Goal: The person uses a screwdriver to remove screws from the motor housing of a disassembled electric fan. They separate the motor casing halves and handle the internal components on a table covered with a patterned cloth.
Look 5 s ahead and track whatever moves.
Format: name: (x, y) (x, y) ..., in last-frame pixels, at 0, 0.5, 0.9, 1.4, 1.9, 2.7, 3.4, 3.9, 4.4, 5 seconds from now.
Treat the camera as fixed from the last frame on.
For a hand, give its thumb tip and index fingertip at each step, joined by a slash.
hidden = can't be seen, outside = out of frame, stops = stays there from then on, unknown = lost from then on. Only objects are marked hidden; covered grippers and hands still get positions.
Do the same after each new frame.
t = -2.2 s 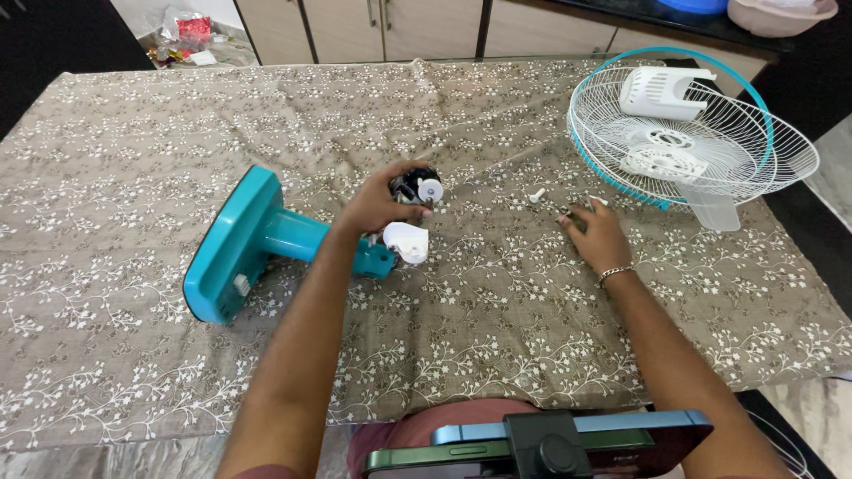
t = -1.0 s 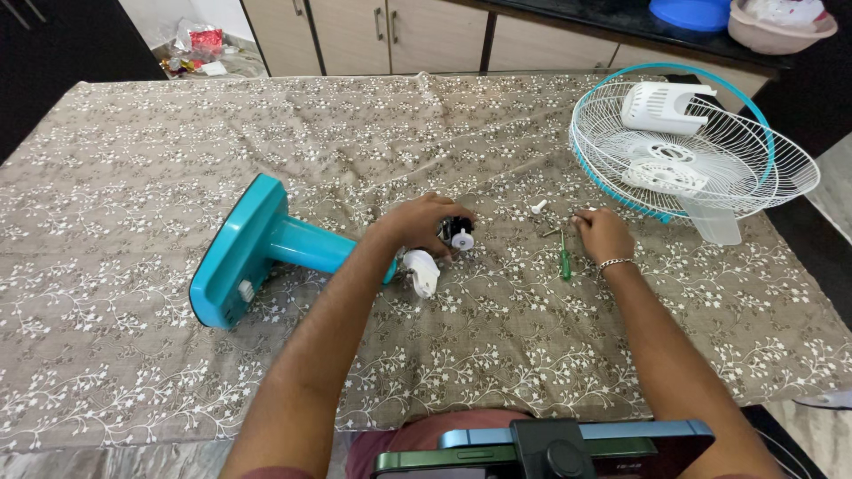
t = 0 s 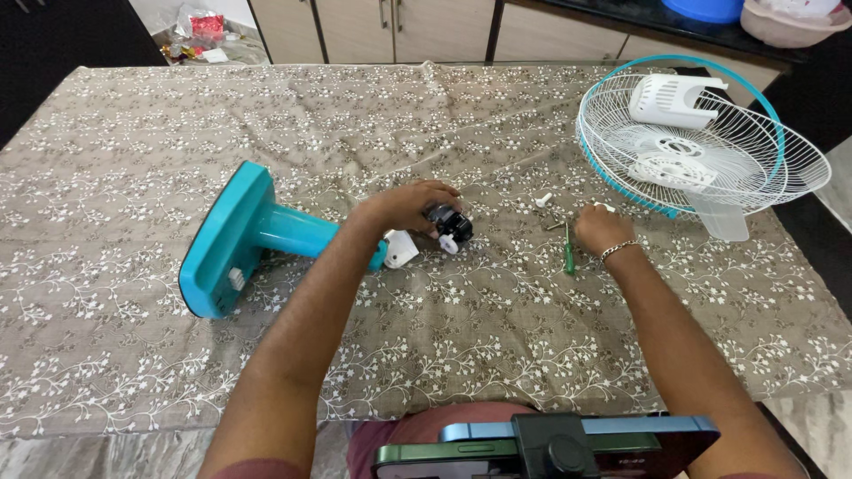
green-handled screwdriver: (568, 254) (568, 254) (568, 254) (568, 254) (568, 254) (568, 254) (569, 251) (519, 235) (468, 253) (471, 250)
right hand: (584, 222)/(591, 218) (585, 213)/(595, 214) (526, 211)/(526, 213) (459, 229)/(451, 223) (453, 235)/(449, 229) (449, 230)/(460, 223) (560, 254)/(575, 248) (506, 235)/(505, 226) (460, 257)/(469, 249) (462, 253)/(472, 245)

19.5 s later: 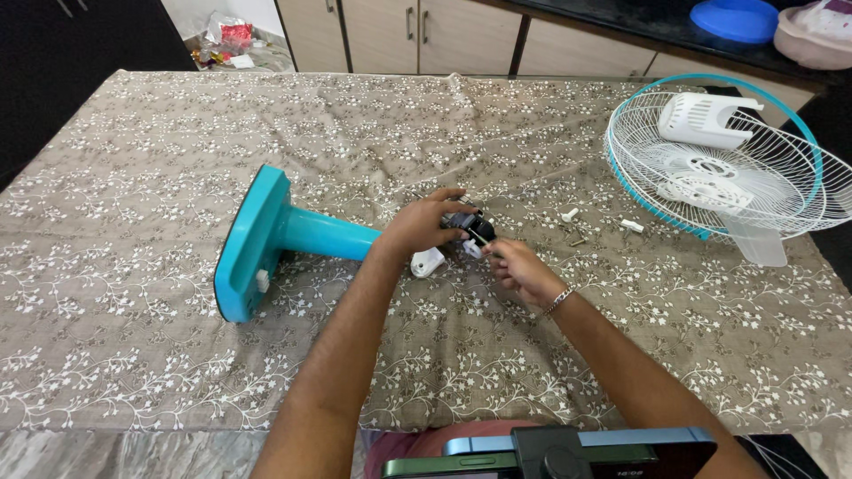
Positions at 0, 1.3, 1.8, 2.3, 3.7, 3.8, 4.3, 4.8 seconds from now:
green-handled screwdriver: (489, 246) (498, 251) (496, 248) (496, 251) (488, 251) (488, 251) (501, 246) (520, 208)
left hand: (462, 240)/(474, 211) (463, 241)/(474, 213) (465, 242)/(475, 213) (463, 241)/(473, 213) (465, 245)/(477, 218) (465, 244)/(475, 217) (464, 245)/(477, 216) (466, 219)/(475, 195)
right hand: (491, 247)/(483, 257) (491, 254)/(495, 245) (492, 251)/(497, 247) (490, 251)/(492, 250) (491, 252)/(487, 262) (490, 252)/(486, 262) (497, 254)/(497, 245) (513, 211)/(499, 217)

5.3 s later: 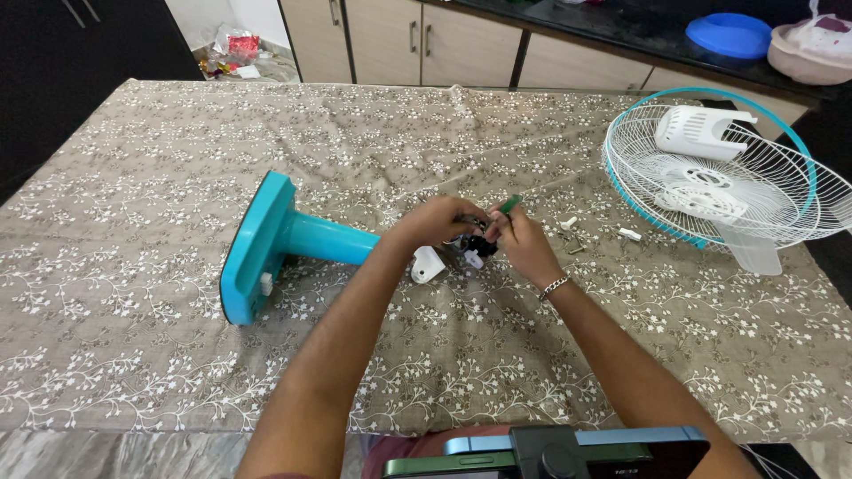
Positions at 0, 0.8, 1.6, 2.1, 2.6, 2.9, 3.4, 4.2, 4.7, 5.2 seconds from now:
fan motor with white neck bracket: (470, 236) (472, 236) (474, 236) (472, 237) (472, 237) (474, 236) (462, 229) (467, 230) (472, 218) (476, 216)
green-handled screwdriver: (506, 209) (492, 220) (531, 204) (495, 227) (495, 225) (532, 215) (523, 238) (498, 267) (508, 246) (511, 242)
left hand: (474, 236)/(486, 220) (478, 236)/(485, 212) (469, 232)/(481, 198) (468, 219)/(475, 198) (470, 221)/(476, 201) (471, 232)/(480, 212) (442, 267)/(437, 256) (454, 269)/(454, 262) (474, 256)/(470, 255) (472, 261)/(471, 251)
right hand: (494, 212)/(490, 215) (482, 228)/(491, 218) (522, 213)/(513, 212) (494, 239)/(494, 234) (496, 239)/(497, 220) (525, 219)/(525, 221) (510, 243)/(508, 247) (482, 281)/(496, 265) (499, 249)/(505, 240) (506, 247)/(508, 241)

